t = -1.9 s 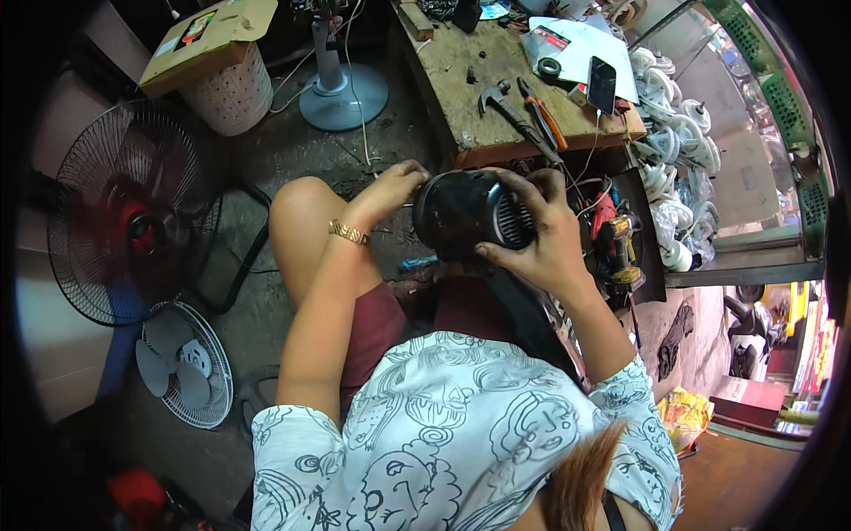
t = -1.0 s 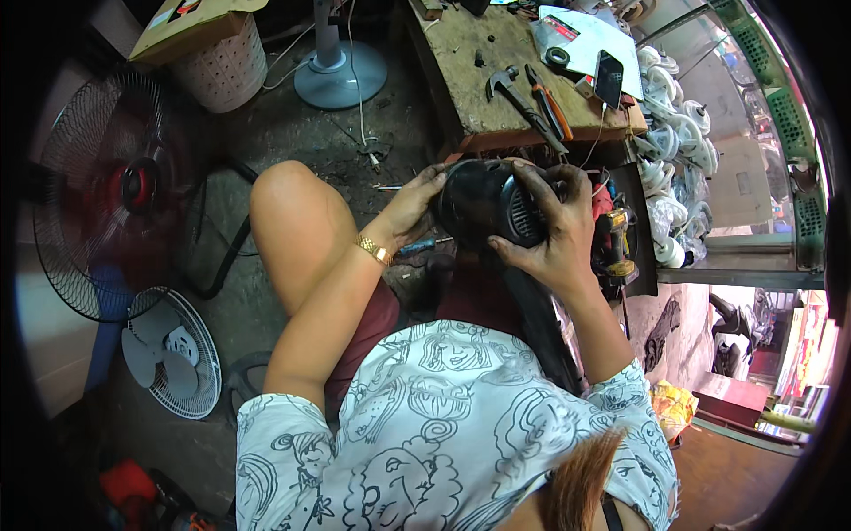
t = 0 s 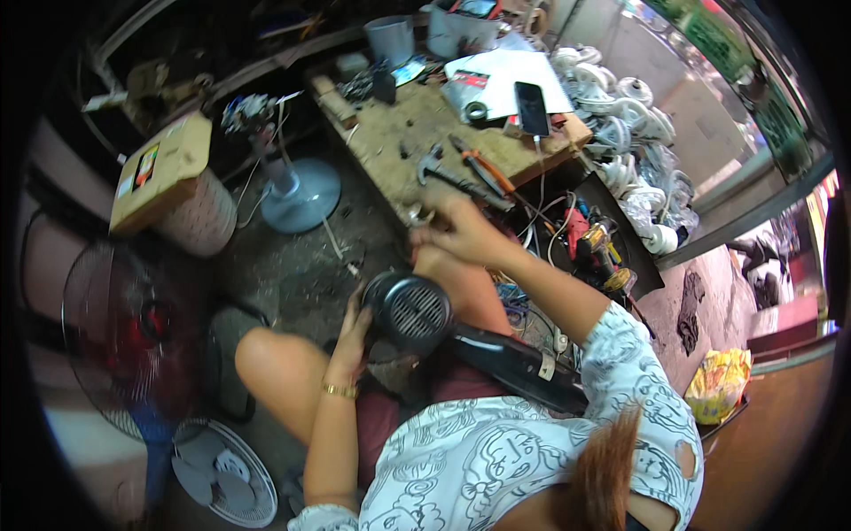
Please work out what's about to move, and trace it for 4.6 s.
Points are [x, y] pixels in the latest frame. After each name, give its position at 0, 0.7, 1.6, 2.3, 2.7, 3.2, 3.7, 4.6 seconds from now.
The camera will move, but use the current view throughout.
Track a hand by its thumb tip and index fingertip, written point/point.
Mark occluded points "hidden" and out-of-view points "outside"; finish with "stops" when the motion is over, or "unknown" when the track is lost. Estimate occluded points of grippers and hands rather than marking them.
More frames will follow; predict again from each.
right hand: [416, 244]/[410, 196] [520, 109]/[552, 95] [540, 128]/[544, 113] [535, 117]/[537, 101] [534, 125]/[536, 110] [539, 127]/[541, 112] [542, 128]/[545, 115] [550, 108]/[548, 100]

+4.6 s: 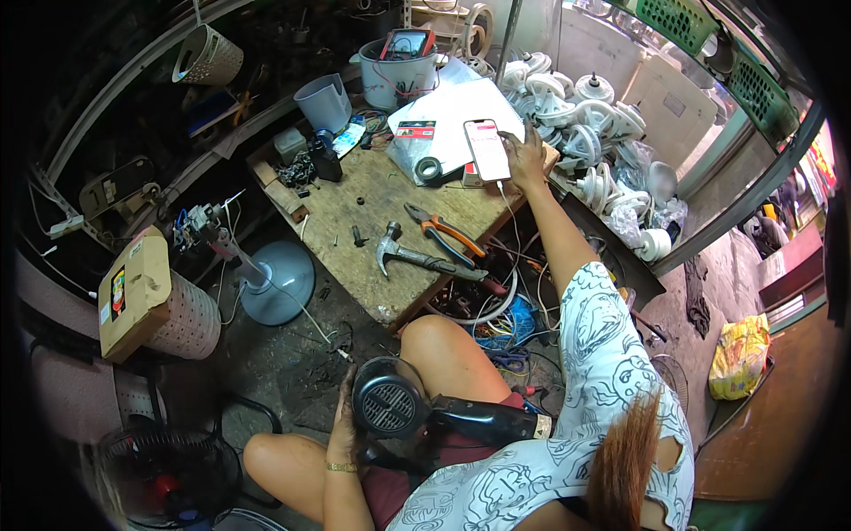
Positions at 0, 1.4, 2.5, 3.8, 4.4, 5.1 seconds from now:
right hand: [503, 142]/[499, 132] [509, 163]/[507, 162] [507, 166]/[504, 158] [505, 168]/[502, 163] [512, 159]/[509, 149] [491, 130]/[486, 126]

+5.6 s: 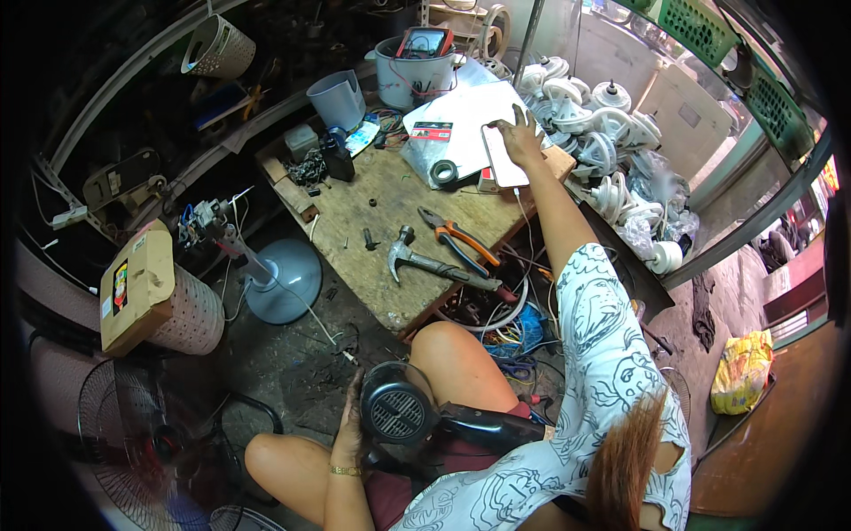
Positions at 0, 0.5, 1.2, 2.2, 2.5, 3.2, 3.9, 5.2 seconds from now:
black fan motor housing with neck: [399, 406] [402, 405] [406, 404] [413, 417] [405, 420] [382, 424] [379, 424] [382, 412]
small metal screw: [347, 243] [347, 243] [347, 243] [443, 345] [444, 390] hidden hidden hidden
right hand: [495, 125]/[489, 126] [514, 129]/[508, 127] [380, 212]/[375, 203] [453, 339]/[447, 326] [447, 398]/[450, 385] [423, 398]/[409, 399] [413, 447]/[393, 392] [418, 434]/[408, 383]

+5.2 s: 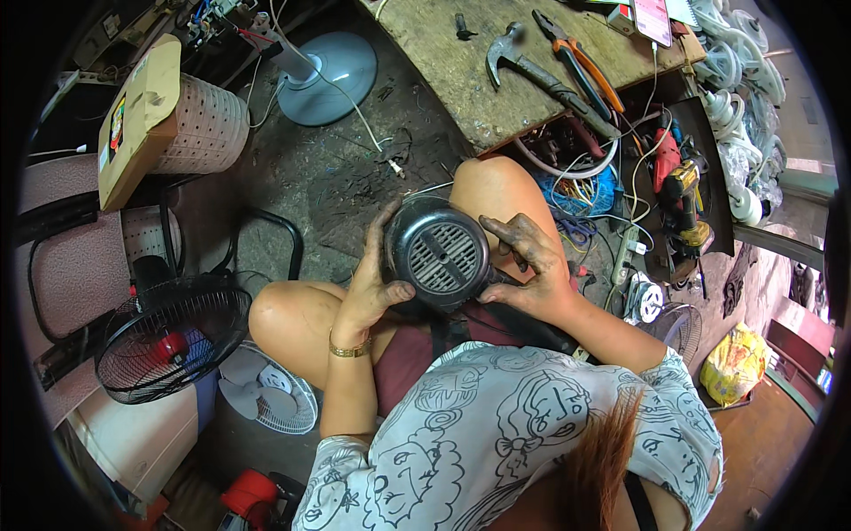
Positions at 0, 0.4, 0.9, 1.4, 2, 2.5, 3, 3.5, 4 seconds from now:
black fan motor housing with neck: [441, 256] [440, 256] [439, 255] [439, 257] [425, 257] [424, 257] [441, 254] [452, 246] [460, 240]
small metal screw: hidden [535, 217] [456, 254] [447, 260] hidden hidden hidden hidden hidden
long blue-handled screwdriver: hidden hidden hidden hidden [594, 266] [552, 262] [586, 267] [797, 273] [752, 297]
left hand: [417, 299]/[395, 200] [416, 300]/[396, 206] [419, 298]/[392, 203] [423, 300]/[396, 201] [399, 296]/[378, 209] [394, 294]/[375, 215] [421, 295]/[390, 203] [438, 281]/[401, 197] [445, 270]/[406, 192]
right hand: [479, 293]/[485, 222] [540, 220]/[543, 207] [467, 263]/[470, 244] [469, 276]/[459, 261] [641, 132]/[641, 133] [568, 307]/[578, 304] [605, 305]/[610, 287] unknown

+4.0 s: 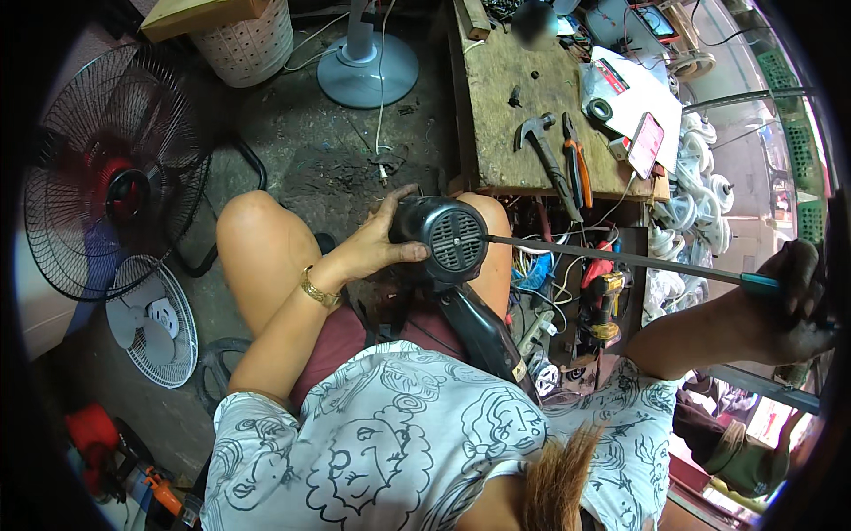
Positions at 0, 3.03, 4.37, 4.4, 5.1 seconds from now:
black fan motor housing with neck: [443, 242] [469, 262] [445, 258] [444, 259] [439, 250]
long blue-handled screwdriver: [678, 268] [666, 452] [727, 389] [725, 386] [715, 353]
left hand: [426, 258]/[412, 187] [456, 258]/[448, 193] [430, 250]/[415, 191] [430, 250]/[415, 192] [426, 238]/[418, 188]

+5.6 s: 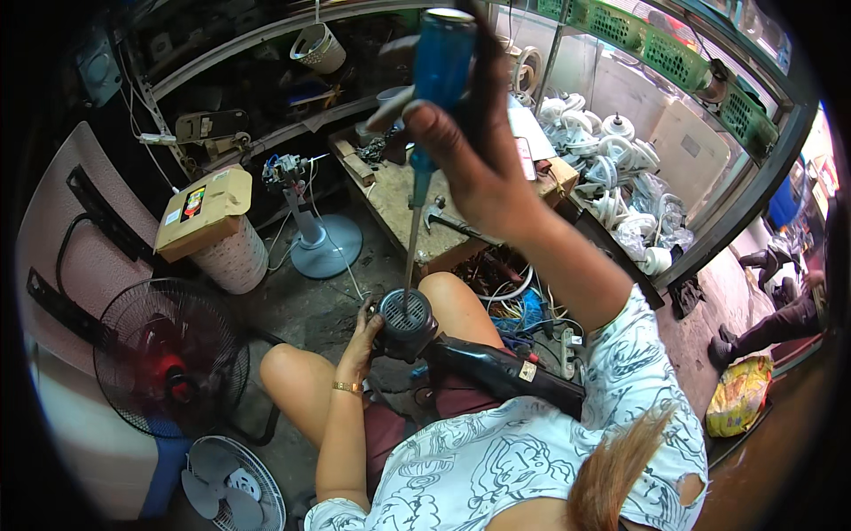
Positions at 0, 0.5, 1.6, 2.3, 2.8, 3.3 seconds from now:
black fan motor housing with neck: [406, 323] [409, 321] [414, 319] [418, 318] stops
long blue-handled screwdriver: [422, 186] [425, 215] [449, 233] [463, 237] [464, 248] [522, 186]
right hand: [408, 114]/[430, 25] [512, 147]/[447, 126] [513, 178]/[478, 133] [491, 213]/[477, 197] [495, 226]/[491, 215] [458, 263]/[460, 260]

